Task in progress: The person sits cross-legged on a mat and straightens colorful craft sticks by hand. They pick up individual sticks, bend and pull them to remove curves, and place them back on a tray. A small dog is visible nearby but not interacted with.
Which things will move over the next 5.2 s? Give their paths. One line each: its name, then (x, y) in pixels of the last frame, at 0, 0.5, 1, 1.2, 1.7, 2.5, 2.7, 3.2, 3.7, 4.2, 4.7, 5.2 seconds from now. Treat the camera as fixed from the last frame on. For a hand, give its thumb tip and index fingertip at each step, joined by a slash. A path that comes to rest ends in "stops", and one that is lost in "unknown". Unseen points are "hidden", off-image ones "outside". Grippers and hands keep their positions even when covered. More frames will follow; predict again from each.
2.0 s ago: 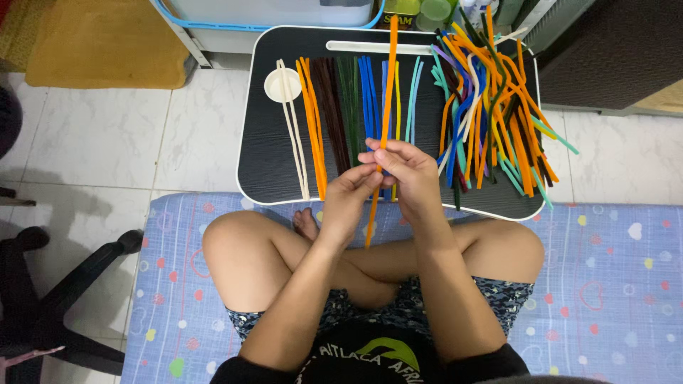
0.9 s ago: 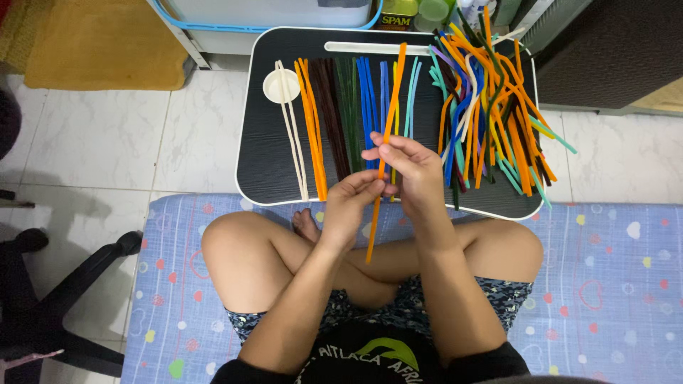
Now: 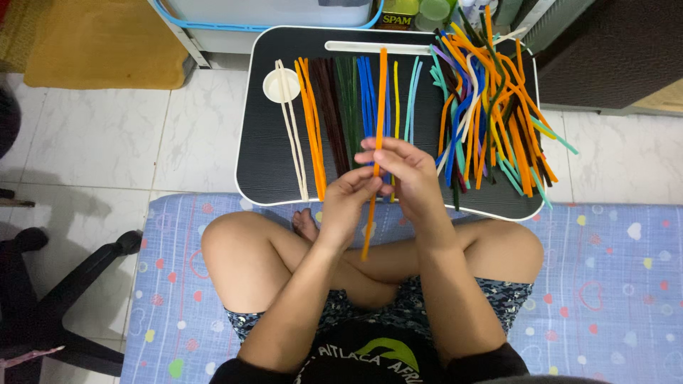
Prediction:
orange pipe cleaner: (378, 156) (383, 162) (383, 166) (381, 170) (383, 173) (376, 178) (375, 186) (377, 193) (378, 196) (378, 200) (350, 141) (333, 127)
left hand: (376, 180)/(382, 169) (380, 181)/(387, 173) (379, 180)/(388, 174) (378, 174)/(383, 163) (379, 178)/(384, 170) (377, 175)/(382, 163) (378, 174)/(381, 161) (381, 178)/(387, 171) (381, 180)/(388, 175) (382, 184)/(388, 177) (349, 128)/(355, 125) (329, 106)/(334, 103)
right hand: (381, 153)/(370, 143) (384, 141)/(375, 134) (384, 142)/(378, 136) (383, 143)/(374, 136) (384, 139)/(378, 131) (381, 140)/(373, 133) (381, 137)/(378, 128) (388, 132)/(384, 124) (391, 128)/(390, 118) (399, 121)/(397, 114) (382, 148)/(384, 127) (346, 187)/(347, 174)

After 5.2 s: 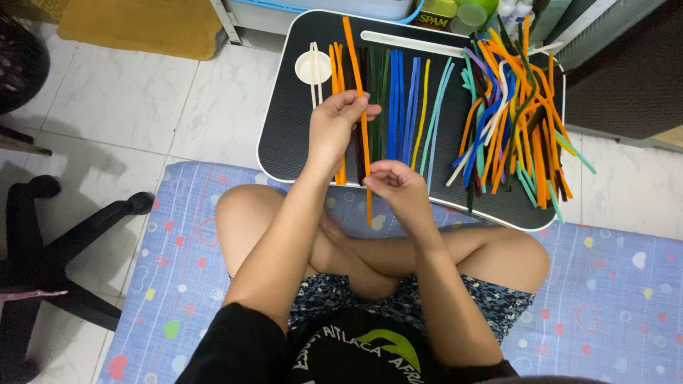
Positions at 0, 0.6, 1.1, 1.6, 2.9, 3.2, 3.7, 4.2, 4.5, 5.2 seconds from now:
orange pipe cleaner: (364, 119) (368, 126) (354, 103) (353, 110) (351, 110) (349, 109) (348, 108) (346, 108) (345, 108) hidden
left hand: (364, 98)/(369, 97) (341, 170)/(337, 145) (343, 181)/(338, 146) (347, 183)/(342, 150) (346, 185)/(343, 152) (345, 185)/(343, 153) (345, 184)/(343, 155) (346, 181)/(342, 155) (345, 178)/(340, 153) (387, 165)/(381, 138)
right hand: (367, 181)/(369, 168) (372, 163)/(373, 156) (356, 136)/(359, 129) (356, 133)/(358, 127) (354, 136)/(358, 128) (353, 136)/(356, 128) (352, 136)/(354, 127) (350, 134)/(353, 124) (349, 135)/(353, 123) (424, 169)/(434, 149)

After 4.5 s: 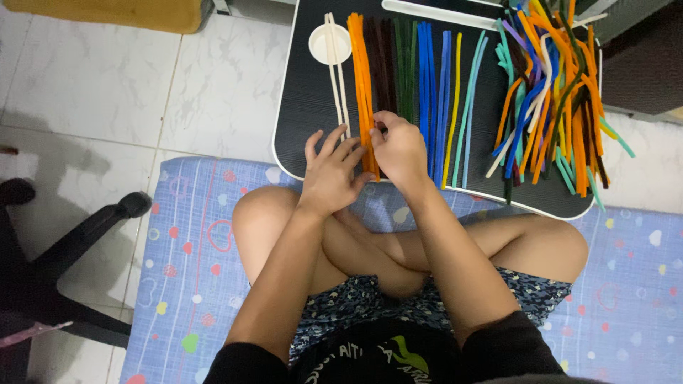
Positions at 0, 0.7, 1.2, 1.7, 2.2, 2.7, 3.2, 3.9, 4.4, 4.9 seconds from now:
dark green pipe cleaner: (576, 81) (576, 81) (576, 81) (567, 73) (597, 78) (657, 92) (656, 112) (650, 127) (626, 131) (600, 154)
left hand: (370, 178)/(363, 150) (419, 164)/(411, 134) (509, 174)/(509, 139) (503, 168)/(502, 137) (503, 163)/(499, 139) (580, 183)/(578, 170) (580, 189)/(582, 185) (575, 194)/(577, 187) (576, 191)/(577, 182) (583, 193)/(586, 185)
right hand: (373, 130)/(376, 116) (464, 168)/(474, 145) (575, 139)/(583, 134) (557, 131)/(564, 132) (592, 135)/(589, 136) (635, 157)/(628, 152) (617, 176)/(616, 151) (614, 176)/(607, 161) (619, 176)/(610, 158) (633, 168)/(620, 153)

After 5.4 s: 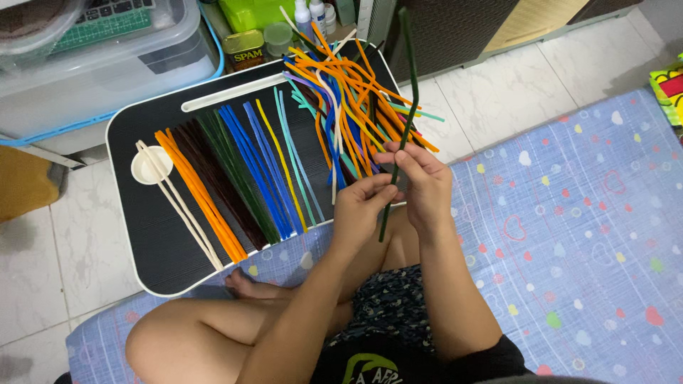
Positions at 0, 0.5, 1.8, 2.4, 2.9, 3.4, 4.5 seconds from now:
dark green pipe cleaner: (409, 128) (405, 132) (395, 137) (391, 144) (397, 147) (386, 152) (383, 161)
left hand: (392, 187)/(395, 177) (389, 191)/(392, 182) (383, 187)/(385, 180) (381, 191)/(384, 183) (381, 194)/(386, 188) (373, 189)/(382, 182) (378, 192)/(384, 183)
right hand: (400, 153)/(392, 144) (398, 151)/(391, 142) (388, 163)/(379, 152) (390, 155)/(382, 147) (389, 154)/(380, 150) (384, 166)/(372, 156) (381, 161)/(373, 152)

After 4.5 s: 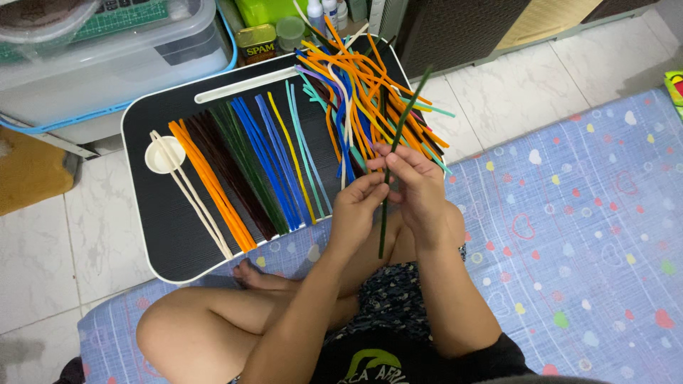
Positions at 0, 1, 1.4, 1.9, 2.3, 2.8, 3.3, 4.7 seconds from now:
dark green pipe cleaner: (392, 156) (361, 162) (343, 167) (323, 171) (320, 175) (345, 165) (376, 166) (384, 167)
left hand: (385, 186)/(391, 177) (357, 180)/(365, 174) (342, 184)/(349, 176) (324, 187)/(329, 179) (321, 185)/(324, 172) (345, 182)/(350, 171) (370, 187)/(374, 180) (377, 181)/(385, 177)
right hand: (390, 155)/(382, 146) (362, 168)/(350, 155) (343, 165)/(332, 156) (322, 158)/(314, 150) (319, 156)/(309, 149) (346, 147)/(336, 141) (381, 143)/(372, 134) (393, 159)/(380, 145)

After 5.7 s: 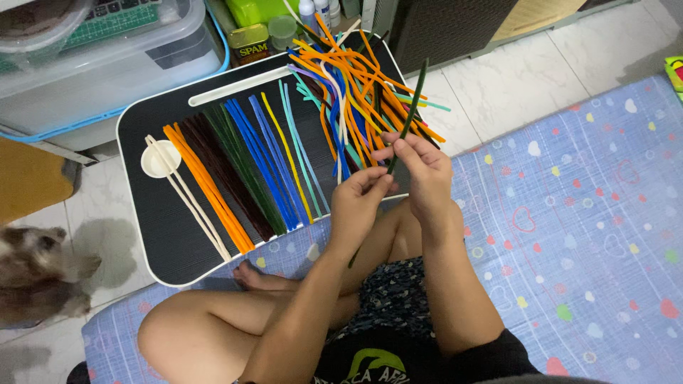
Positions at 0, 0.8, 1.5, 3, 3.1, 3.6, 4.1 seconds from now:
dark green pipe cleaner: (393, 163) (384, 166) (388, 169) (375, 178) (373, 185) (378, 188) (377, 193)
right hand: (400, 143)/(390, 136) (391, 149)/(385, 141) (392, 146)/(383, 142) (387, 145)/(375, 141) (387, 138)/(377, 136) (392, 125)/(383, 124) (391, 119)/(385, 116)

